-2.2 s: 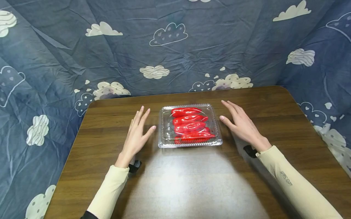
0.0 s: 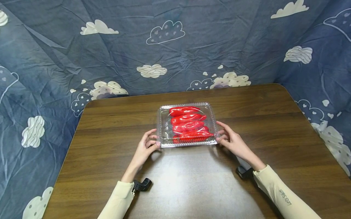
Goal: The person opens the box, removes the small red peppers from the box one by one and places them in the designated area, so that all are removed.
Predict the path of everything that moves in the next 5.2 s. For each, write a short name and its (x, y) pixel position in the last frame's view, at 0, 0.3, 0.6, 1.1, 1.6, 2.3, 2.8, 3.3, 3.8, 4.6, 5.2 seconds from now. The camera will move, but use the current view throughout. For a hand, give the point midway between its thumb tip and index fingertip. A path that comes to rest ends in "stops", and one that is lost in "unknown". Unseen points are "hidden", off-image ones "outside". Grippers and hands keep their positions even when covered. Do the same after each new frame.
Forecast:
right hand: (221, 131) (221, 130) (221, 131) (221, 133) (220, 132) (220, 135) (219, 139) stops

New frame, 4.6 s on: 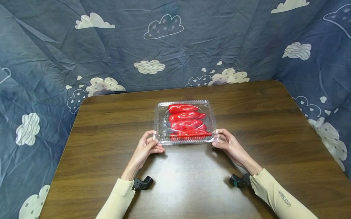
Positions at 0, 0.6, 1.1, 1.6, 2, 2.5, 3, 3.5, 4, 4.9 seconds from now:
left hand: (163, 137) (163, 137) (163, 137) (163, 137) (164, 139) (165, 138) (164, 140) (164, 141) (162, 134) (161, 128)
right hand: (217, 139) (217, 138) (218, 138) (218, 136) (215, 137) (215, 137) (215, 137) (216, 137) (220, 127) (221, 120)

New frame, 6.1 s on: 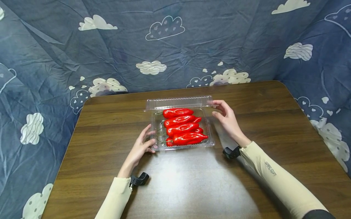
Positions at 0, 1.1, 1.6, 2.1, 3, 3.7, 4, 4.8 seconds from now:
clear plastic clamshell box: (182, 123) (179, 121) (179, 120) (178, 119) (177, 119) (176, 121) (175, 122) (174, 124)
left hand: (158, 132) (155, 135) (155, 136) (155, 136) (155, 137) (155, 137) (154, 137) (152, 136)
right hand: (216, 108) (211, 100) (210, 94) (208, 94) (205, 94) (204, 97) (203, 98) (201, 103)

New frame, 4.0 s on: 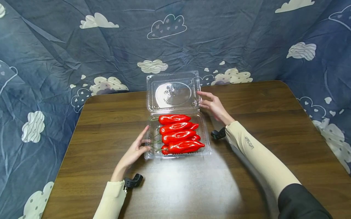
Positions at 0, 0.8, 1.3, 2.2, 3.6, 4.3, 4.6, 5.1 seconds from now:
right hand: (204, 98) (203, 102) (205, 102) (199, 106) (186, 139) (186, 146) (186, 147) (187, 144)

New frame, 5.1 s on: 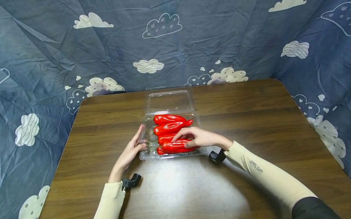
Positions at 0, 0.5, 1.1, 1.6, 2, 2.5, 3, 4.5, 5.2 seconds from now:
red pepper: (178, 146) (182, 139) (186, 129) (192, 125) (198, 122) (204, 119) stops
right hand: (184, 143) (187, 136) (190, 126) (195, 120) (200, 118) (207, 115) (211, 113) stops

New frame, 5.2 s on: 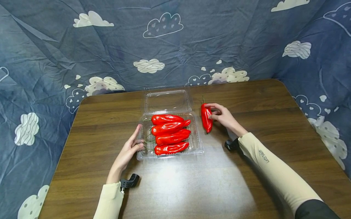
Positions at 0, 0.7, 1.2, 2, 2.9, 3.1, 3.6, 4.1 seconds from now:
right hand: (212, 111) (209, 110) (199, 115) (187, 128) (178, 138) (178, 141) stops

